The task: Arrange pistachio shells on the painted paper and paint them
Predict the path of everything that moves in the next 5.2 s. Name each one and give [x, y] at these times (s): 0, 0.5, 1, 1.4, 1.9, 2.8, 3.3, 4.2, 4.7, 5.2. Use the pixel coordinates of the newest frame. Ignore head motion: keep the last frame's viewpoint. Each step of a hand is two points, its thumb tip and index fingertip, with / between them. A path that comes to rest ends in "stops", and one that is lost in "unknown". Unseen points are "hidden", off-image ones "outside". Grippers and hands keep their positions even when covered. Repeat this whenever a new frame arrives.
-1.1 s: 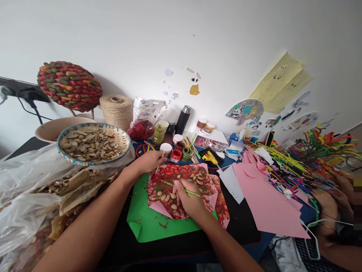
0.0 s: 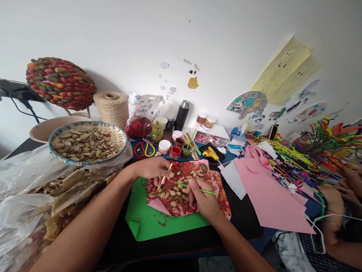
green paintbrush: [197, 189] [198, 190] [188, 183] [189, 182] [185, 183] [190, 183] [189, 181] [187, 182] [191, 185] [191, 186]
wooden-handled paintbrush: [165, 177] [165, 162] [165, 161] [166, 161] [166, 161] [165, 161] [165, 161] [165, 162] [165, 162] [168, 167]
left hand: [178, 179]/[167, 179] [177, 159]/[167, 163] [177, 158]/[168, 162] [176, 158]/[167, 162] [177, 158]/[167, 162] [176, 158]/[167, 162] [176, 159]/[167, 162] [176, 160]/[166, 163] [176, 160]/[166, 163] [180, 167]/[169, 170]
right hand: [190, 179]/[187, 193] [191, 179]/[188, 194] [181, 174]/[180, 188] [184, 173]/[181, 187] [180, 174]/[178, 188] [184, 172]/[183, 186] [182, 171]/[182, 185] [180, 172]/[179, 185] [185, 175]/[184, 189] [185, 175]/[184, 190]

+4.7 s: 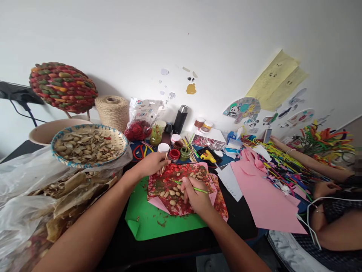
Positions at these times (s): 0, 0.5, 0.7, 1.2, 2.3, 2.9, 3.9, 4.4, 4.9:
green paintbrush: [190, 187] [190, 188] [191, 188] [192, 189] [188, 185] [186, 188] [183, 190] [192, 190] [190, 189]
left hand: [175, 162]/[165, 166] [180, 170]/[168, 172] [177, 164]/[167, 168] stops
right hand: [184, 177]/[183, 191] [184, 178]/[183, 192] [185, 178]/[184, 192] [185, 179]/[184, 193] [182, 175]/[181, 189] [179, 177]/[180, 192] [176, 181]/[176, 196] [185, 182]/[184, 196] [183, 179]/[182, 194]

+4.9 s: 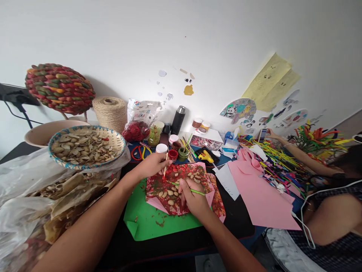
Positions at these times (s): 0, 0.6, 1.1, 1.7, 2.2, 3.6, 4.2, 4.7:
green paintbrush: [188, 189] [202, 190] [201, 186] [195, 186] [209, 190] [198, 188] stops
wooden-handled paintbrush: [166, 165] [167, 167] [174, 166] [170, 161] [173, 167] stops
left hand: [176, 163]/[166, 166] [177, 163]/[169, 168] [179, 164]/[175, 170] [175, 158]/[172, 164] [178, 164]/[172, 170] stops
right hand: [181, 179]/[180, 193] [196, 179]/[193, 193] [197, 176]/[193, 188] [189, 177]/[186, 189] [203, 179]/[200, 193] [191, 178]/[189, 192] stops

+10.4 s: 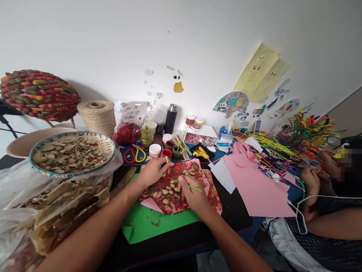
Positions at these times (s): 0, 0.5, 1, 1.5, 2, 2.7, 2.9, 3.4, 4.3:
green paintbrush: [187, 186] [187, 186] [197, 188] [203, 189] [202, 189] [199, 190] [200, 187] [198, 188] [198, 185]
wooden-handled paintbrush: [168, 166] [168, 166] [168, 165] [176, 174] [170, 168] stops
left hand: [173, 163]/[168, 169] [172, 163]/[168, 169] [172, 162]/[167, 168] [181, 171]/[176, 177] [175, 165]/[170, 171] stops
right hand: [179, 176]/[180, 190] [180, 176]/[180, 190] [190, 178]/[188, 192] [197, 179]/[195, 194] [196, 180]/[194, 194] [192, 180]/[190, 194] [194, 177]/[192, 191] [191, 178]/[191, 193] [190, 176]/[189, 190]

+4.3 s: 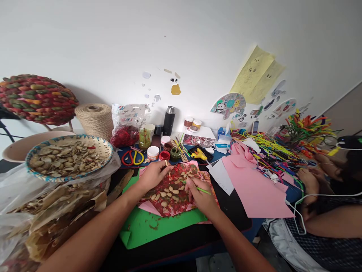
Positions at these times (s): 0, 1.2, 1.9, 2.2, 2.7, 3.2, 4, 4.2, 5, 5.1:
green paintbrush: [195, 187] [192, 188] [193, 191] [190, 192] [190, 190] [190, 191] [191, 188] [190, 188] [188, 189] [185, 190]
right hand: [187, 178]/[186, 192] [184, 179]/[187, 193] [185, 182]/[187, 197] [182, 182]/[184, 197] [182, 181]/[184, 195] [182, 182]/[185, 195] [183, 178]/[184, 193] [181, 179]/[183, 193] [180, 181]/[181, 195] [179, 181]/[180, 195]

